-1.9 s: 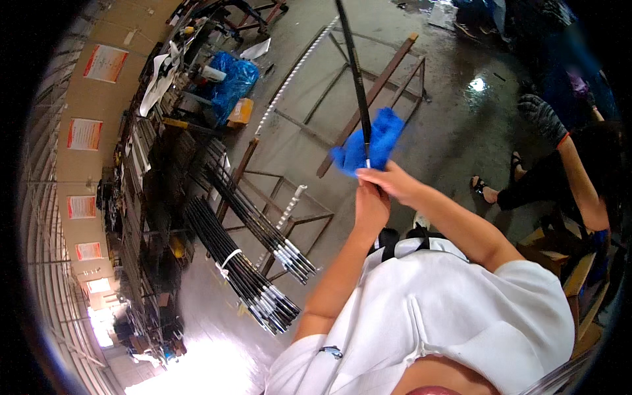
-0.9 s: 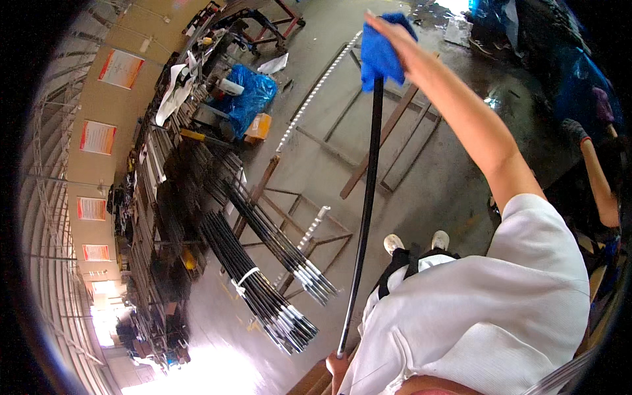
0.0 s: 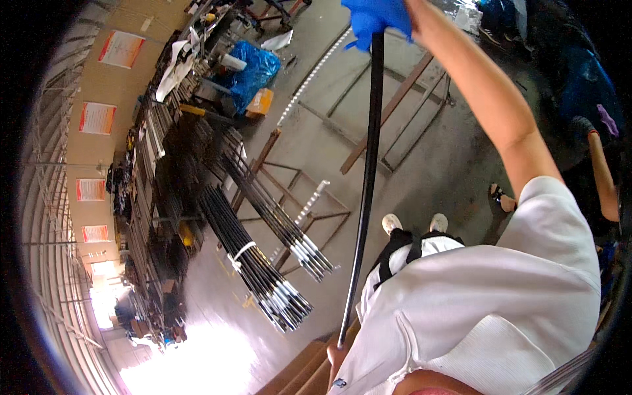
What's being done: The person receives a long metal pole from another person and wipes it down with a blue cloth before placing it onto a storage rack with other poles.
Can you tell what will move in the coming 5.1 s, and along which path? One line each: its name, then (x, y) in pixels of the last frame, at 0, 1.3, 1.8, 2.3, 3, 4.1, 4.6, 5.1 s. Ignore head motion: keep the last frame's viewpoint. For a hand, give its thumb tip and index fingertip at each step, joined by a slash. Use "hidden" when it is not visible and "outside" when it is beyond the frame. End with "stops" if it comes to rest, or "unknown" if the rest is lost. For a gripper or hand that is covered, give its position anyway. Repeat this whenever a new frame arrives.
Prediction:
blue cloth: (376, 18) (390, 21) (417, 168) (451, 190) (421, 191) (458, 211) (479, 219) (484, 221)
long black pole with white band: (371, 163) (372, 184) (279, 212) (283, 201) (285, 199) hidden hidden hidden
long black pole with white band: hidden hidden hidden hidden hidden (621, 171) (621, 171) (447, 98)
left hand: (344, 342)/(341, 348) (331, 355)/(327, 354) (331, 268)/(330, 275) (329, 237)/(324, 242) (340, 247)/(336, 246) (403, 200)/(403, 199) (502, 188)/(508, 196) (511, 131)/(514, 147)
right hand: outside outside/(375, 1) (418, 147)/(417, 149) (446, 173)/(449, 173) (433, 183)/(425, 174) (467, 210)/(461, 203) (488, 213)/(481, 205) (495, 219)/(489, 213)

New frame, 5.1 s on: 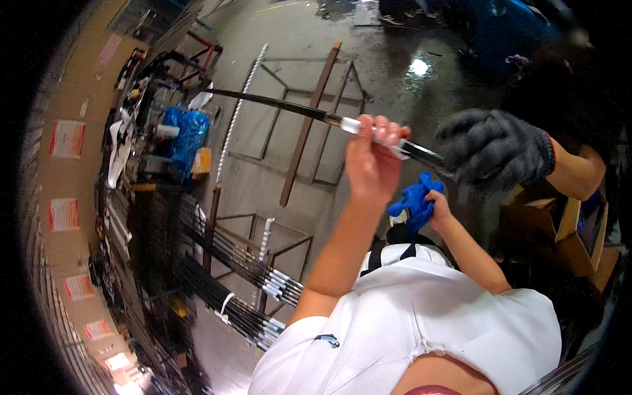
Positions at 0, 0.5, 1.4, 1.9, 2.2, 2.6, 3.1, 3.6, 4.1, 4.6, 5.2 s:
blue cloth: (415, 201) (267, 187) (231, 55) (224, 136) (257, 256) (263, 197) (248, 46) (246, 258) (296, 241) (334, 195) (331, 215)
long black pole with white band: (316, 115) (267, 110) (283, 178) (265, 198) (230, 193) (268, 175) (268, 277) (196, 261) (198, 270) (231, 279) (235, 270)
left hand: (360, 120)/(371, 133) (308, 214)/(295, 206) (337, 346)/(337, 352) (305, 289)/(310, 301) (267, 252)/(270, 243) (305, 307)/(302, 309) (324, 350)/(326, 353) (241, 258)/(240, 251) (204, 265)/(211, 261) (269, 291)/(267, 295) (267, 286)/(268, 290)
right hand: (425, 195)/(417, 192) (270, 197)/(271, 192) (217, 14)/(218, 35) (202, 100)/(210, 120) (245, 256)/(249, 253) (243, 176)/(250, 190) (232, 28)/(232, 36) (241, 266)/(239, 261) (294, 253)/(300, 252) (336, 196)/(340, 195) (339, 220)/(338, 214)

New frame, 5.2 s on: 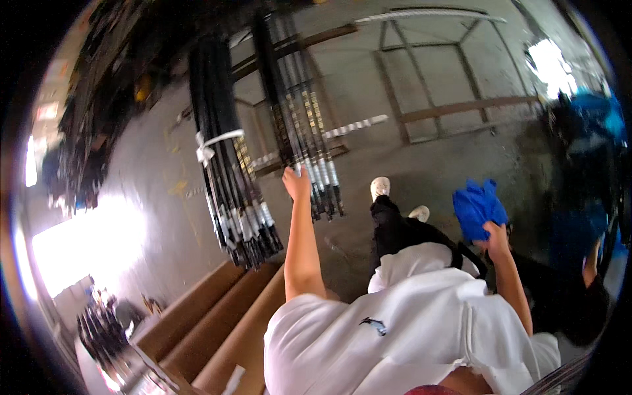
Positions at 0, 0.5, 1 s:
blue cloth: (478, 208) (482, 193) (539, 217)
left hand: (306, 167)/(295, 169) (497, 217)/(503, 200) (486, 227)/(486, 227)
right hand: (483, 222)/(481, 214) (493, 188)/(486, 184) (541, 226)/(537, 217)

